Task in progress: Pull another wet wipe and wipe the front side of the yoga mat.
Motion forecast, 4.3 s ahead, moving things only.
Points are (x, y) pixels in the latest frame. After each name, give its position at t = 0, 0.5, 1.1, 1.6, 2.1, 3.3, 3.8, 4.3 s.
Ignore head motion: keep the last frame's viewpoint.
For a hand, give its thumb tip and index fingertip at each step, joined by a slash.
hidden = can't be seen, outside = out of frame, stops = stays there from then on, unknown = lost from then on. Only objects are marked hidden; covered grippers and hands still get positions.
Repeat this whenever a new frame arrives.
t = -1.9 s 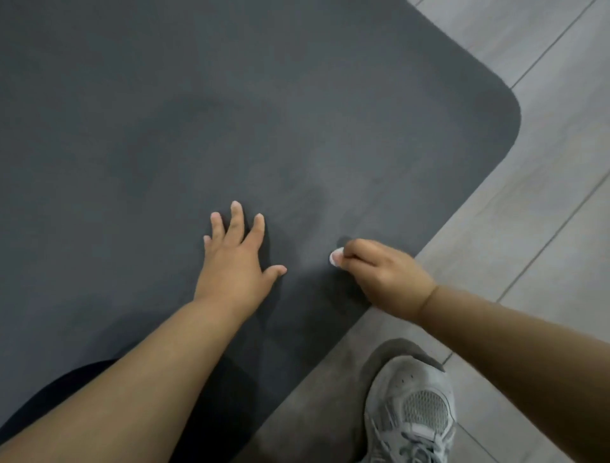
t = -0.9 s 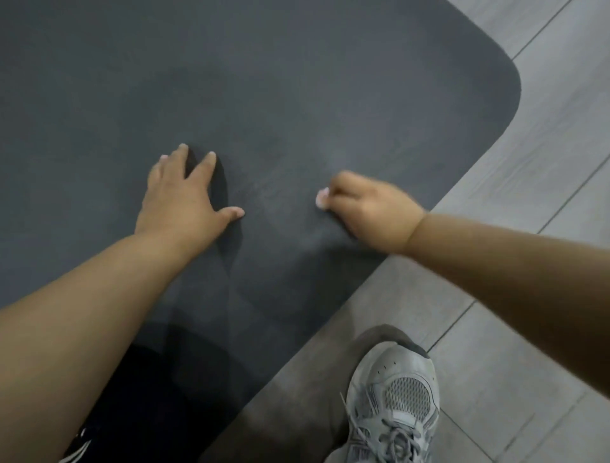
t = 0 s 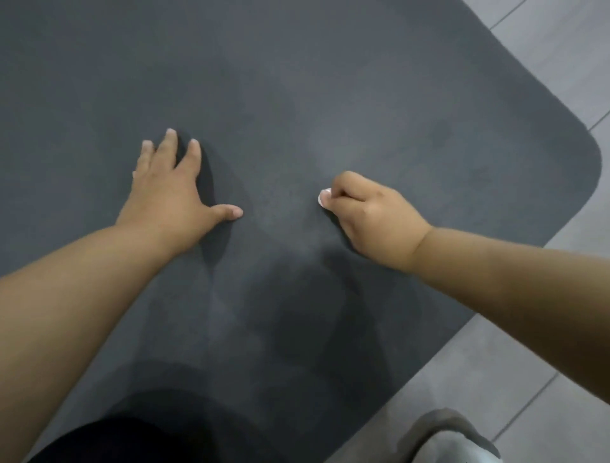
folded white wet wipe: (324, 198) (304, 133) (319, 37) (366, 49) (457, 144) (509, 203) (503, 140) (527, 99)
left hand: (242, 207)/(192, 135) (244, 204)/(196, 129) (244, 202)/(195, 129) (242, 205)/(196, 131) (403, 223)/(381, 158) (408, 209)/(378, 162) (389, 168)/(358, 87) (385, 170)/(353, 93)
right hand: (326, 199)/(329, 202) (308, 136)/(311, 142) (333, 34)/(336, 44) (377, 46)/(379, 59) (461, 146)/(464, 160) (519, 205)/(510, 206) (508, 152)/(505, 149) (536, 110)/(535, 110)

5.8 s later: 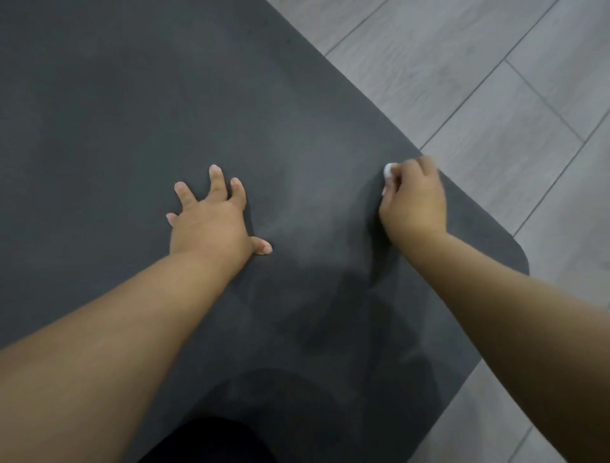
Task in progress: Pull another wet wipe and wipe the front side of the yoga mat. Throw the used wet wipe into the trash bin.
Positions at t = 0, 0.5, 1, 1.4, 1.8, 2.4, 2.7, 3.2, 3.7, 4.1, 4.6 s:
folded white wet wipe: (389, 172) (341, 148) (293, 146) (327, 93) (307, 190) (366, 195) (363, 193) (393, 241) hidden hidden hidden
left hand: (272, 244)/(236, 176) (272, 242)/(237, 177) (272, 240)/(236, 176) (273, 238)/(237, 177) (268, 241)/(230, 182) (260, 249)/(224, 179) (259, 245)/(227, 178) (310, 332)/(283, 294) unknown
right hand: (394, 172)/(392, 174) (347, 159)/(344, 154) (301, 154)/(299, 150) (340, 100)/(336, 95) (338, 183)/(318, 192) (391, 188)/(360, 184) (395, 201)/(374, 197) (410, 234)/(397, 229) unknown

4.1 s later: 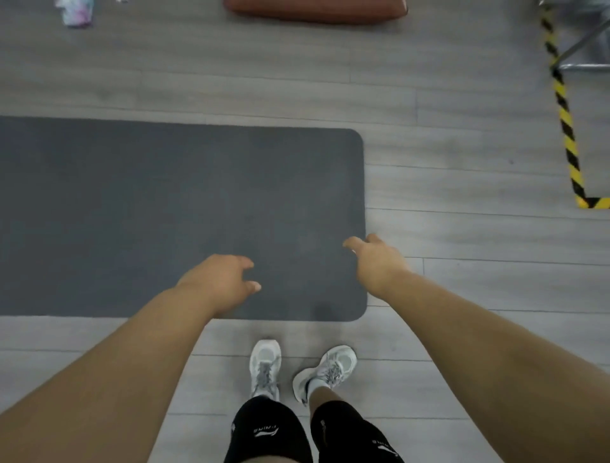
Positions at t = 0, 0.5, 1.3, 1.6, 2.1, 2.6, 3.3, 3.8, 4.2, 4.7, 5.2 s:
folded white wet wipe: (355, 251) (419, 195) outside outside outside outside outside outside outside outside (123, 3)
left hand: (259, 282)/(251, 258) (237, 229)/(229, 188) outside outside outside outside outside outside outside outside (107, 17)/(106, 22)
right hand: (369, 261)/(349, 243) (431, 188)/(399, 169) outside outside outside outside outside outside outside outside (120, 0)/(123, 1)

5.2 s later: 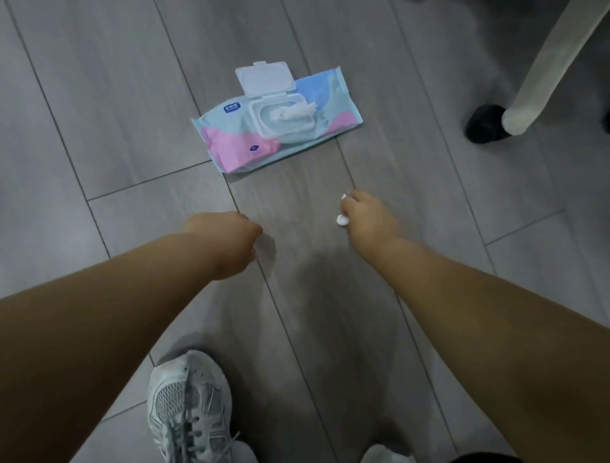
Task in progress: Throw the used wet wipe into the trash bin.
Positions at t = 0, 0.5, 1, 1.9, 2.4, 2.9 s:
folded white wet wipe: (342, 221) (374, 249) hidden hidden hidden hidden
left hand: (257, 247)/(259, 229) (247, 270)/(243, 228) unknown
right hand: (344, 217)/(349, 215) (379, 246)/(364, 242) unknown

